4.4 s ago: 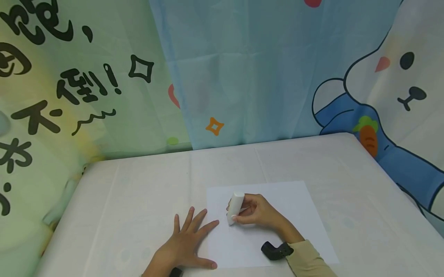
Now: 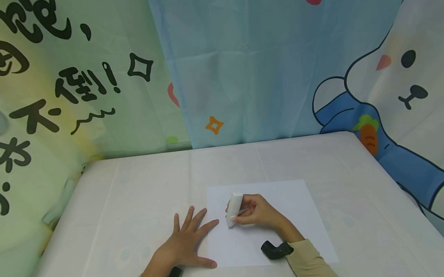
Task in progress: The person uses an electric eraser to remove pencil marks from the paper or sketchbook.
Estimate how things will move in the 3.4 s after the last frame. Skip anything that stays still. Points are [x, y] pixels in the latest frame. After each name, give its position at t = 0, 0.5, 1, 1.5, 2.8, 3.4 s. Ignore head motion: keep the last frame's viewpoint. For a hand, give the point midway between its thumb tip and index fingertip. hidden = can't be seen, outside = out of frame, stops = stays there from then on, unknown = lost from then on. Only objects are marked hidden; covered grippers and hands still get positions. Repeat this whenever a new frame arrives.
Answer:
white electric eraser: [234, 209] [233, 210] [234, 208] [235, 204] [247, 179] hidden
right hand: [245, 208] [245, 210] [245, 208] [246, 204] [258, 177] unknown

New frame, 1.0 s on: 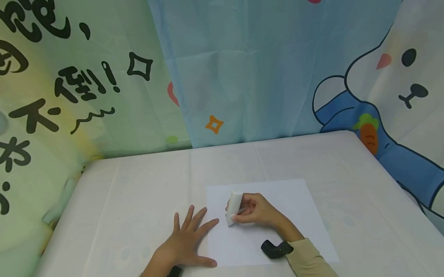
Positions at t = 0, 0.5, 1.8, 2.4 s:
white electric eraser: [234, 207] [235, 203] [247, 178] hidden
right hand: [245, 207] [246, 203] [258, 177] unknown

